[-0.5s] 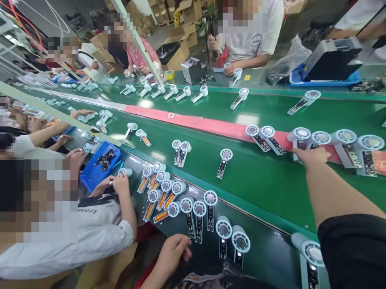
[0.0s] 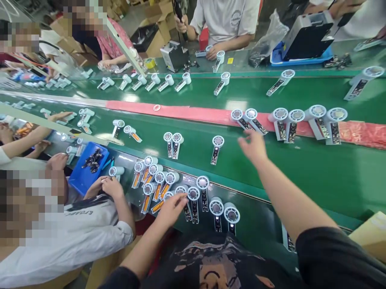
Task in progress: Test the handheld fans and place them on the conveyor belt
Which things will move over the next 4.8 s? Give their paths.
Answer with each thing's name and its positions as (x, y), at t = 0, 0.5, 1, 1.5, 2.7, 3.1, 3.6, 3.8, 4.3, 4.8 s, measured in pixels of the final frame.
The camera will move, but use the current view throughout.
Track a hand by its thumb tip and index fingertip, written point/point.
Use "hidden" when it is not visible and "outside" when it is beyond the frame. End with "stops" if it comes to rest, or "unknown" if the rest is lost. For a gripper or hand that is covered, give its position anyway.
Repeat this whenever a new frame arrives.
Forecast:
light blue handheld fan: (177, 144) (179, 142) (192, 154) (190, 195) outside outside outside outside outside outside
light blue handheld fan: (217, 149) (222, 155) (219, 200) (237, 231) outside outside outside outside outside outside
left hand: (186, 198)/(188, 195) (183, 155)/(180, 150) (190, 172)/(191, 155) (186, 210)/(195, 188) outside/(201, 264) outside/(190, 267) outside/(190, 259) outside/(192, 264) outside/(196, 273) outside/(194, 270)
right hand: (237, 139)/(246, 133) (217, 157)/(219, 159) (214, 208)/(216, 207) (221, 236)/(234, 214) outside outside/(221, 285) outside/(221, 285) outside outside outside

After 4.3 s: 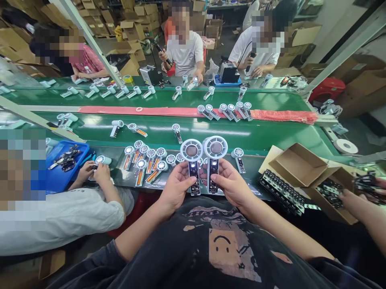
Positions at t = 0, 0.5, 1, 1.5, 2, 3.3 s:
light blue handheld fan: (192, 161) (191, 162) (169, 158) (161, 151) (164, 152) (164, 190)
light blue handheld fan: (215, 158) (212, 160) (186, 155) (176, 150) (179, 150) (237, 193)
left hand: (199, 177)/(191, 164) (196, 179)/(190, 166) (171, 171)/(169, 162) (159, 165)/(162, 156) (163, 167)/(164, 155) (166, 197)/(166, 196)
right hand: (209, 175)/(209, 161) (206, 178)/(207, 164) (177, 168)/(182, 159) (166, 163)/(175, 154) (168, 165)/(176, 155) (231, 200)/(231, 198)

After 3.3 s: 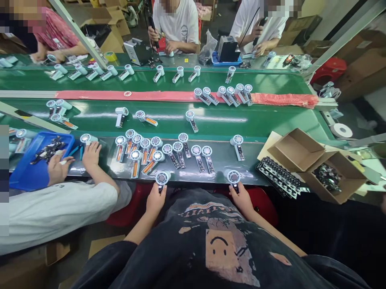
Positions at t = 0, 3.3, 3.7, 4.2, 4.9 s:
light blue handheld fan: (162, 181) hidden (174, 138) (169, 140) (165, 136)
light blue handheld fan: (235, 180) (315, 110) (204, 131) (195, 135) (190, 136)
right hand: (229, 187)/(229, 184) (334, 138)/(271, 137) (197, 147)/(199, 134) (183, 148)/(195, 135) (177, 146)/(191, 137)

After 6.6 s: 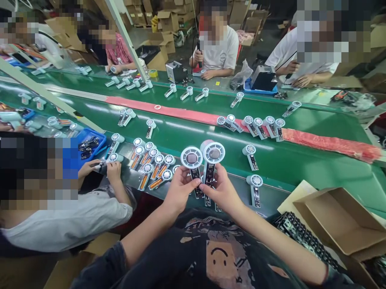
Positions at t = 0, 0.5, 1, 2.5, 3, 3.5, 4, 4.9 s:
light blue handheld fan: (193, 166) (187, 171) (186, 176) (200, 113) stops
light blue handheld fan: (212, 161) (213, 166) (201, 161) (208, 114) stops
light blue handheld fan: (250, 156) (250, 156) (250, 156) (250, 156) (257, 162) (266, 169) (233, 152) (226, 150)
light blue handheld fan: (150, 127) (150, 127) (150, 127) (150, 127) (150, 127) (164, 133) (177, 141) (202, 164)
left hand: (202, 180)/(192, 168) (206, 177)/(192, 164) (201, 181)/(194, 173) (169, 170)/(171, 173) (189, 166)/(184, 177) (177, 127)/(175, 126) (185, 139)/(185, 142) (207, 173)/(203, 165)
right hand: (198, 185)/(206, 161) (200, 189)/(207, 164) (195, 181)/(197, 167) (201, 144)/(205, 135) unknown

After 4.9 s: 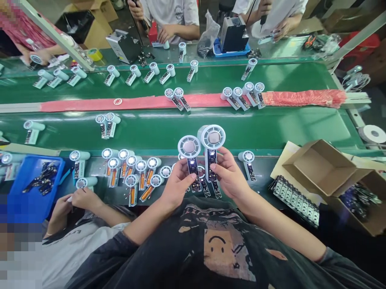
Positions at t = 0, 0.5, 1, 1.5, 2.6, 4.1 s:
light blue handheld fan: (212, 147) (213, 155) (227, 159) (230, 166) (233, 172) (232, 194)
light blue handheld fan: (191, 156) (188, 157) (192, 157) (191, 163) (189, 164) (191, 167)
left hand: (198, 174)/(191, 163) (198, 176)/(189, 164) (207, 180)/(194, 166) (212, 186)/(197, 175) (214, 187)/(199, 177) (212, 204)/(196, 183)
right hand: (209, 165)/(213, 150) (210, 172)/(213, 156) (223, 176)/(221, 158) (225, 181)/(221, 163) (227, 184)/(221, 165) (227, 205)/(222, 175)

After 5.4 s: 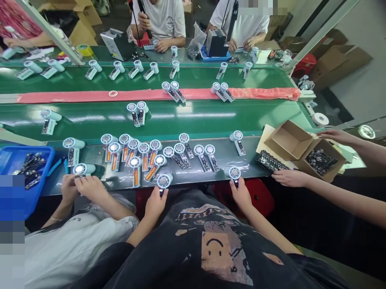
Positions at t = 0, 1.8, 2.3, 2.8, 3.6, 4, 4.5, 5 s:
light blue handheld fan: (235, 177) hidden hidden hidden (222, 110) (212, 100) (202, 98) (202, 95)
light blue handheld fan: (163, 183) hidden hidden hidden (157, 148) (158, 143) (158, 154) (161, 147)

